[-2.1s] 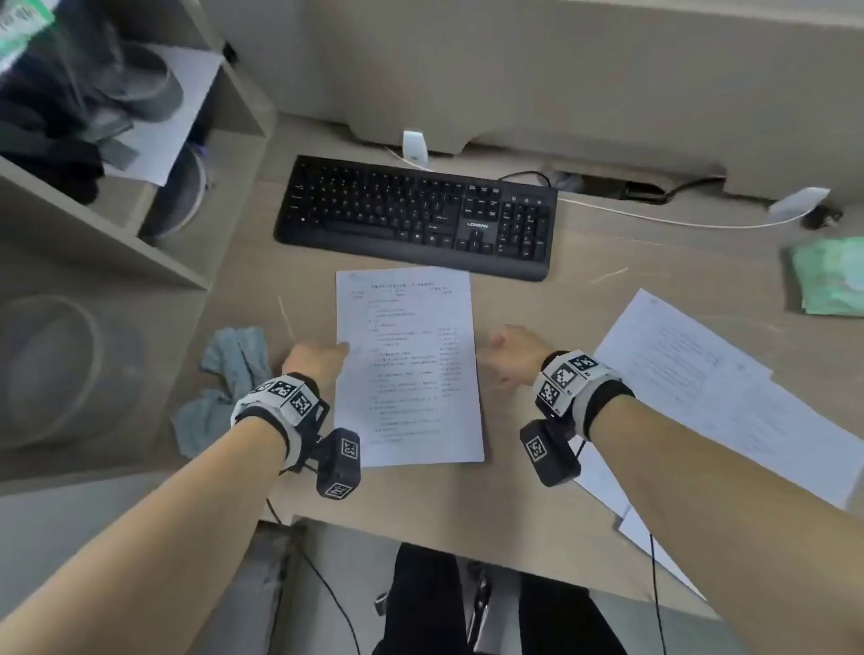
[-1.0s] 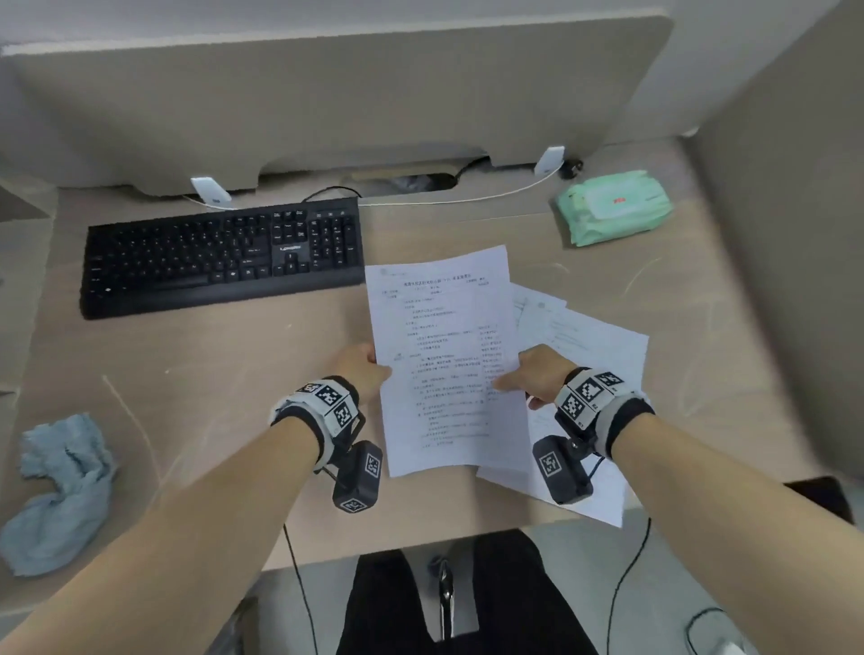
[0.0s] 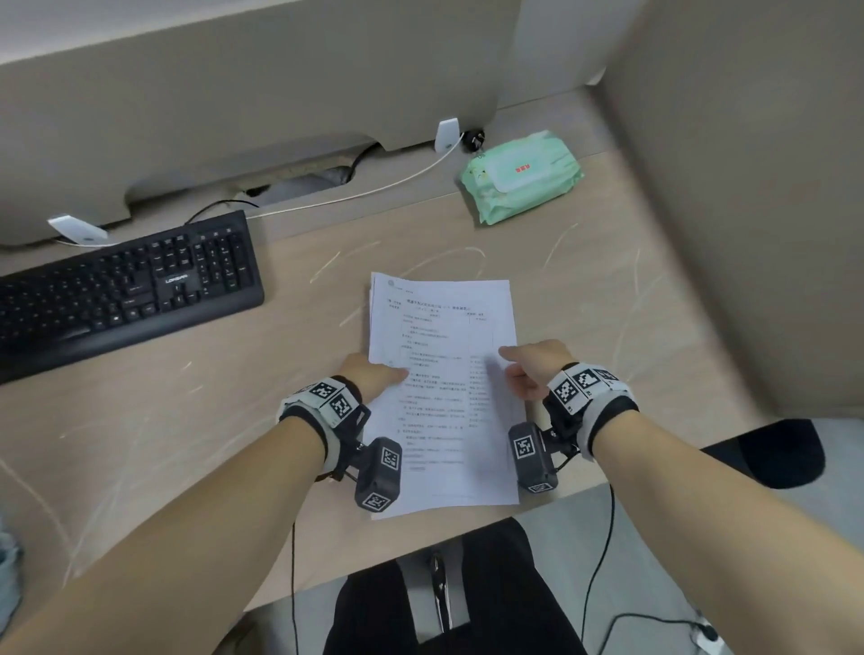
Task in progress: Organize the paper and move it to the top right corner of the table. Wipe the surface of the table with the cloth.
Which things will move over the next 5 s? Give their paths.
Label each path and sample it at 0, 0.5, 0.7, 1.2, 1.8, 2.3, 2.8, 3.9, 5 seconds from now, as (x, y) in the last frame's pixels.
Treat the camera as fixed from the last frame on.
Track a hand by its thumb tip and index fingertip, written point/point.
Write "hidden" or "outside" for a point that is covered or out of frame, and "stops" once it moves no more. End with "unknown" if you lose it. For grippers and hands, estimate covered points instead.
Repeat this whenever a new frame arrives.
printed white paper sheet: (444, 392) (442, 360) (420, 293) (398, 301) (393, 284) (378, 278) (555, 163) (450, 200) hidden
light blue cloth: (7, 574) (7, 574) (7, 574) (7, 574) (7, 574) (7, 574) (7, 574) (7, 574) (69, 498)
left hand: (407, 375)/(400, 372) (367, 365)/(377, 345) (339, 323)/(347, 302) (328, 327)/(334, 311) (346, 323)/(342, 301) (319, 297)/(334, 287) (429, 199)/(430, 196) (61, 469)/(71, 470) outside
right hand: (499, 355)/(510, 370) (499, 345)/(501, 332) (484, 308)/(478, 282) (472, 301)/(456, 283) (471, 298)/(452, 284) (452, 285)/(438, 270) (579, 221)/(574, 223) (264, 339)/(273, 348) outside

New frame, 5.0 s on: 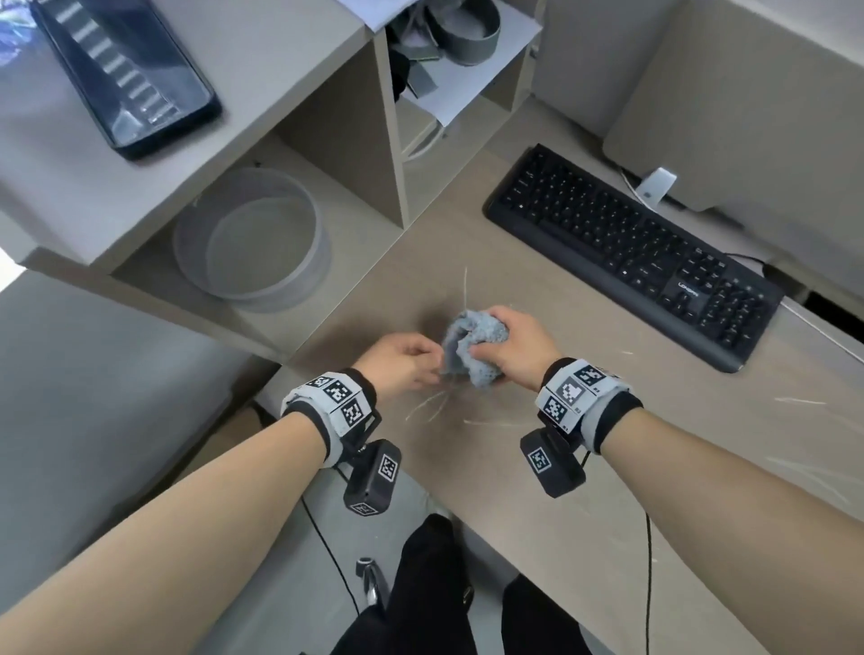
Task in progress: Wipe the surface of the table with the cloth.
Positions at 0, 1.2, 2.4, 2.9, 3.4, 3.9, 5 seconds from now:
light blue cloth: (474, 346) (425, 289) (345, 388) (412, 401) (562, 339) (607, 324) (495, 345)
left hand: (436, 359)/(442, 358) (286, 389)/(323, 356) (287, 402)/(307, 358) (345, 435)/(347, 395) (362, 432)/(346, 392) (362, 402)/(361, 350) (346, 398)/(362, 354)
right hand: (470, 350)/(472, 326) (439, 336)/(414, 306) (361, 428)/(338, 393) (426, 438)/(410, 401) (555, 370)/(557, 339) (594, 353)/(600, 331) (500, 378)/(499, 345)

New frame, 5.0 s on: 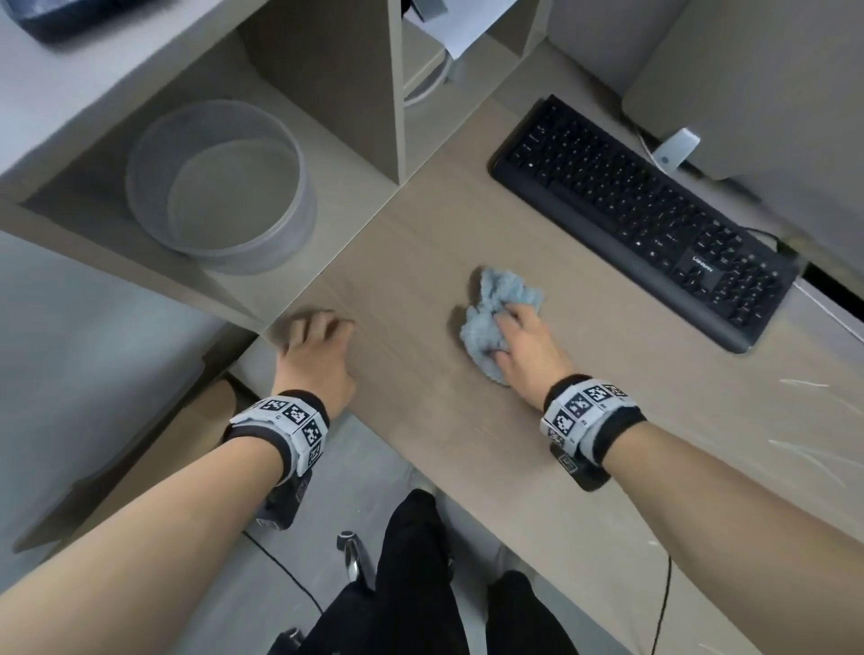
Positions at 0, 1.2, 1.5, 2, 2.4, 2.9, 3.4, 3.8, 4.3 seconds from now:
light blue cloth: (497, 317) (436, 304) (317, 320) (580, 433) (592, 397) (645, 408) (539, 429) (395, 380) (565, 521)
left hand: (333, 372)/(351, 325) (303, 403)/(303, 369) (301, 417)/(309, 372) (418, 461)/(395, 444) (426, 475)/(423, 463) (426, 473)/(420, 488) (413, 488)/(429, 475) (371, 454)/(379, 443) (455, 496)/(445, 500)
right hand: (501, 353)/(501, 318) (429, 338)/(423, 298) (327, 367)/(305, 331) (590, 474)/(570, 432) (582, 445)/(573, 405) (638, 454)/(628, 409) (565, 471)/(531, 436) (412, 433)/(383, 399) (595, 570)/(553, 535)

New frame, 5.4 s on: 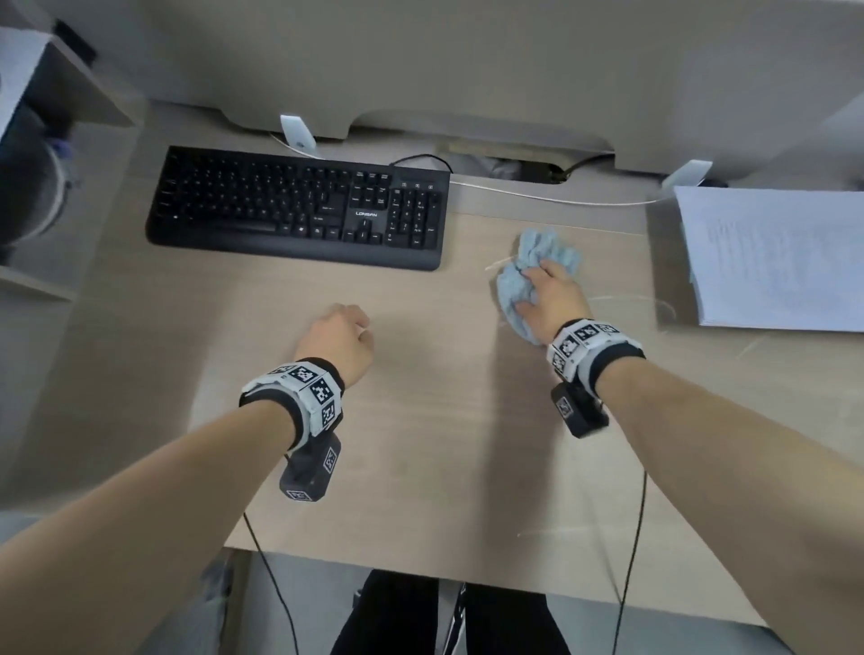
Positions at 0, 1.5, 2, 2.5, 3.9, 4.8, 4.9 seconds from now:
light blue cloth: (533, 277) (630, 316) (649, 291) (612, 266) (622, 350) (541, 429) (573, 450)
left hand: (365, 332)/(368, 328) (417, 319)/(436, 288) (453, 304)/(477, 273) (453, 302)/(480, 276) (443, 299)/(475, 281) (483, 382)/(516, 354) (483, 383)/(515, 356)
right hand: (522, 304)/(526, 271) (605, 341)/(635, 315) (618, 342)/(641, 293) (600, 316)/(593, 262) (600, 399)/(606, 349) (515, 449)/(543, 418) (554, 464)/(574, 432)

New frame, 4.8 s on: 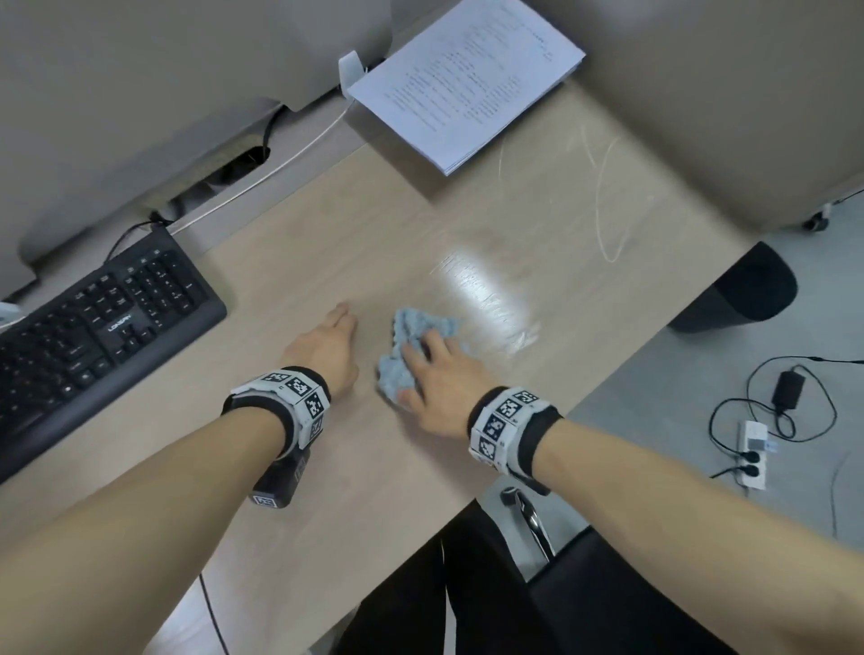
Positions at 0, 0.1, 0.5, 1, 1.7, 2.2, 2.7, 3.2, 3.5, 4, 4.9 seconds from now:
light blue cloth: (412, 354) (448, 345) (425, 385) (408, 444) (465, 407) (474, 469) (467, 432) (554, 362) (599, 274) (552, 222) (483, 210)
left hand: (344, 362)/(354, 316) (345, 362)/(354, 318) (345, 367)/(355, 317) (342, 418)/(365, 375) (336, 418)/(365, 377) (345, 416)/(361, 374) (347, 408)/(362, 376) (402, 353)/(416, 315) (448, 300)/(459, 260) (454, 250)/(455, 218) (405, 226)/(407, 192)
right hand: (404, 386)/(409, 344) (442, 368)/(440, 332) (425, 406)/(418, 372) (403, 460)/(405, 425) (460, 428)/(462, 399) (485, 498)/(470, 480) (465, 454)/(458, 420) (558, 373)/(554, 351) (606, 279)/(599, 261) (561, 238)/(548, 215) (511, 250)/(480, 216)

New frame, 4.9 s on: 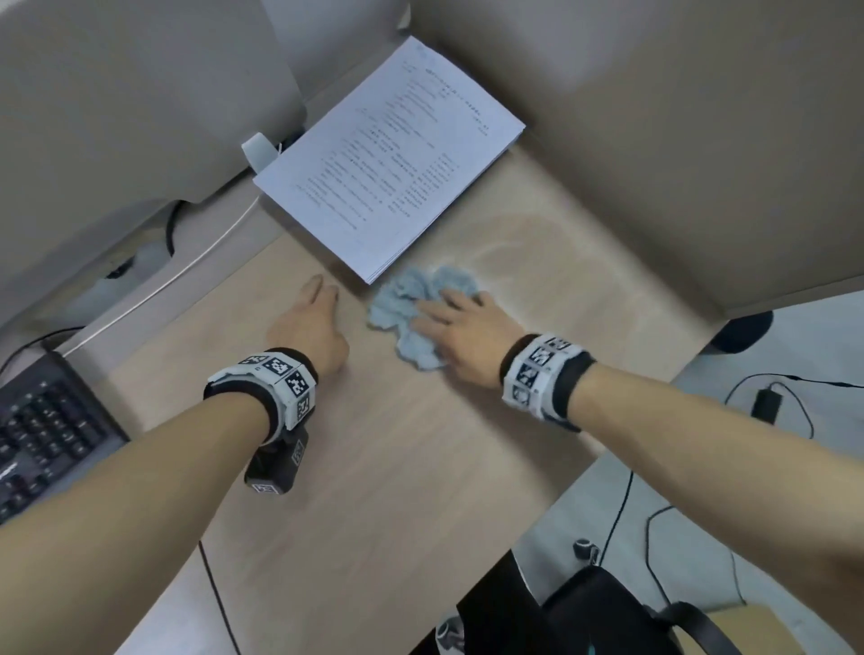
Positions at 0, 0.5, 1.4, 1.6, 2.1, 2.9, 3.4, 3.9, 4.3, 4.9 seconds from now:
light blue cloth: (417, 311) (447, 261) (626, 267) (618, 255) (549, 192) (576, 398) (607, 350) (645, 380) (671, 316) (500, 292)
left hand: (330, 334)/(334, 288) (329, 338)/(331, 295) (406, 342)/(415, 295) (409, 342)/(419, 302) (415, 334)/(419, 297) (415, 344)/(419, 299) (447, 375)/(460, 334) (448, 375)/(458, 335) (447, 371)/(462, 334) (355, 284)/(366, 309)
right hand: (450, 355)/(414, 316) (465, 309)/(442, 273) (611, 307)/(618, 263) (587, 292)/(601, 252) (536, 241)/(533, 195) (570, 453)/(566, 384) (578, 400)/(583, 338) (635, 428)/(629, 367) (641, 355)/(654, 306) (498, 310)/(498, 280)

